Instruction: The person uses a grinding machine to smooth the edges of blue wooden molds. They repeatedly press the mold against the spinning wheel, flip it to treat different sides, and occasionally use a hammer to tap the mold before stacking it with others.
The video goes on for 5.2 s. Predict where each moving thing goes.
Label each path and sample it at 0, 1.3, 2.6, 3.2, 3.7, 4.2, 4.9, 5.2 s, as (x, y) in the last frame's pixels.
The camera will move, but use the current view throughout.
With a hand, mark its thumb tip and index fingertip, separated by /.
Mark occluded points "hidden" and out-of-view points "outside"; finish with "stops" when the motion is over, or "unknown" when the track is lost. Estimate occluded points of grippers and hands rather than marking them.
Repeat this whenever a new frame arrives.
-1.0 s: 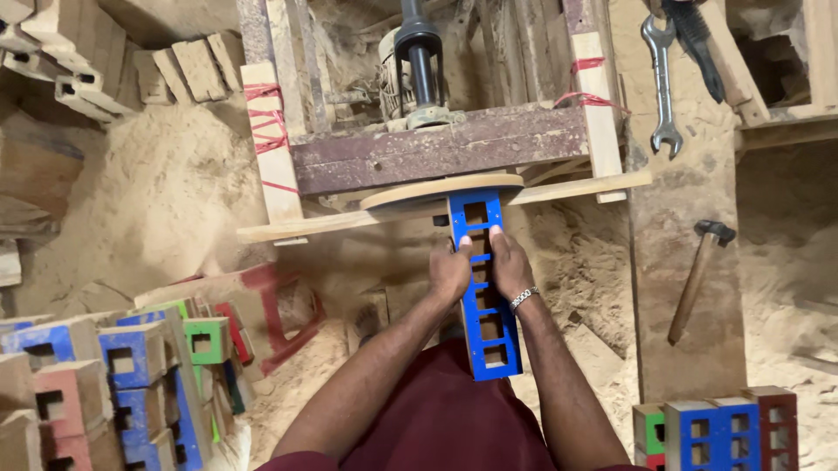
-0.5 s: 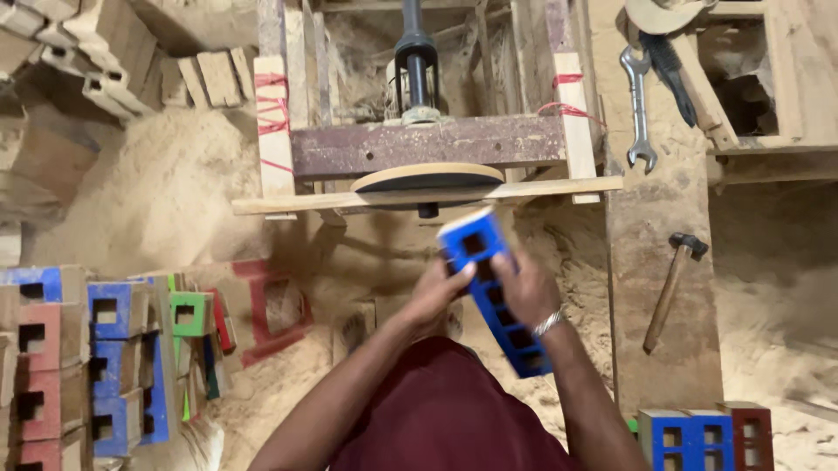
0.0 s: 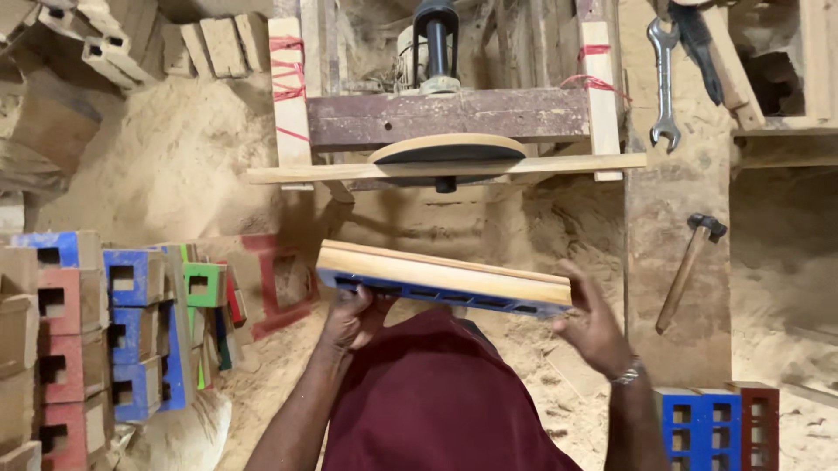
long blue wooden mold with six square holes: (445, 280) (381, 188) (465, 175) (480, 175) (513, 177) (575, 168) (490, 267) (424, 222)
left hand: (365, 286)/(374, 264) (332, 193)/(340, 194) (419, 177)/(417, 177) (435, 177)/(434, 177) (469, 179)/(469, 186) (529, 174)/(516, 179) (421, 292)/(410, 259) (375, 239)/(373, 230)
right hand: (549, 315)/(558, 262) (469, 181)/(455, 201) (556, 171)/(546, 173) (574, 169)/(558, 168) (611, 166)/(592, 167) (673, 159)/(645, 165) (623, 291)/(577, 248) (525, 215)/(500, 222)

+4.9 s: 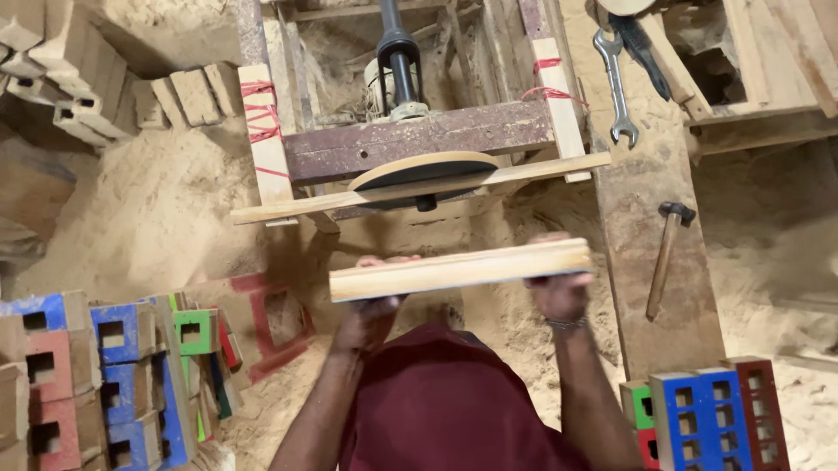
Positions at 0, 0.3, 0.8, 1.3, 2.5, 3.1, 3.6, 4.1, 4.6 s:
long blue wooden mold with six square holes: (460, 271) (396, 236) (375, 197) (432, 190) (537, 168) (529, 256) (462, 272) (460, 297) (448, 286)
left hand: (397, 303)/(383, 272) (351, 259)/(349, 250) (332, 211)/(333, 209) (395, 203)/(388, 197) (503, 181)/(496, 179) (464, 280)/(452, 245) (394, 300)/(388, 259) (445, 317)/(432, 265) (433, 251)/(437, 241)
right hand: (586, 277)/(541, 243) (490, 217)/(469, 227) (455, 177)/(443, 196) (516, 168)/(506, 169) (624, 145)/(602, 157) (659, 276)/(606, 233) (558, 283)/(549, 256) (450, 320)/(477, 273) (461, 251)/(448, 247)

